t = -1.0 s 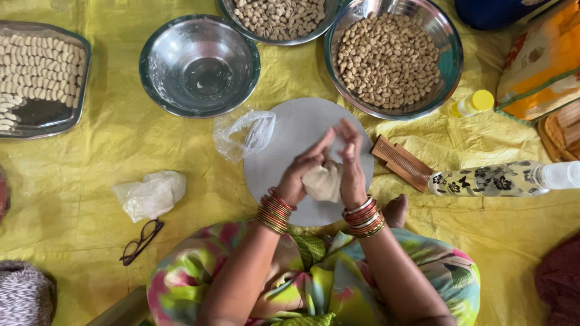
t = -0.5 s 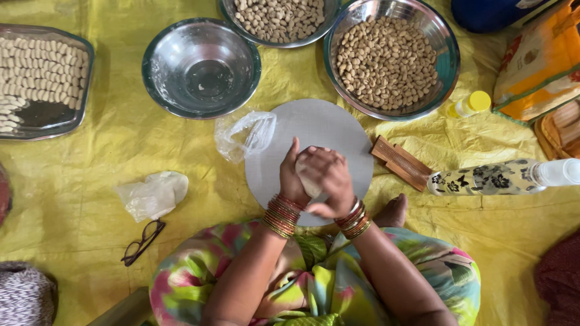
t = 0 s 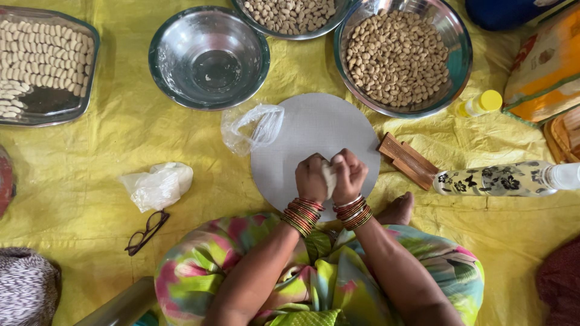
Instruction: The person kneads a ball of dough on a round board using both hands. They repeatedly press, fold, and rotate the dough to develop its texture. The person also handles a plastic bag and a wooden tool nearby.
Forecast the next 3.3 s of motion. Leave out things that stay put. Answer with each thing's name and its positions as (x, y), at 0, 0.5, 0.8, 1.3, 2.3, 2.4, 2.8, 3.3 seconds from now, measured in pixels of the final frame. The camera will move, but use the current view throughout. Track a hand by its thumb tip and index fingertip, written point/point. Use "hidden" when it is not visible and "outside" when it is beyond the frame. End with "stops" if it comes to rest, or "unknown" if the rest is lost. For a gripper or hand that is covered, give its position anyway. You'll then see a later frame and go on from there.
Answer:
ball of pale dough: (329, 177) (332, 186) (311, 156) (342, 155) (331, 187) (328, 182) (314, 159) (328, 164)
left hand: (322, 158)/(325, 170) (333, 173)/(328, 175) (288, 144)/(303, 146) (311, 151)/(311, 134) (342, 180)/(334, 182) (337, 175)/(331, 176) (294, 150)/(307, 144) (312, 142)/(325, 128)
right hand: (340, 157)/(337, 171) (330, 158)/(321, 165) (330, 163)/(330, 137) (345, 152)/(346, 141) (319, 174)/(317, 173) (326, 162)/(318, 165) (320, 174)/(330, 140) (345, 149)/(336, 145)

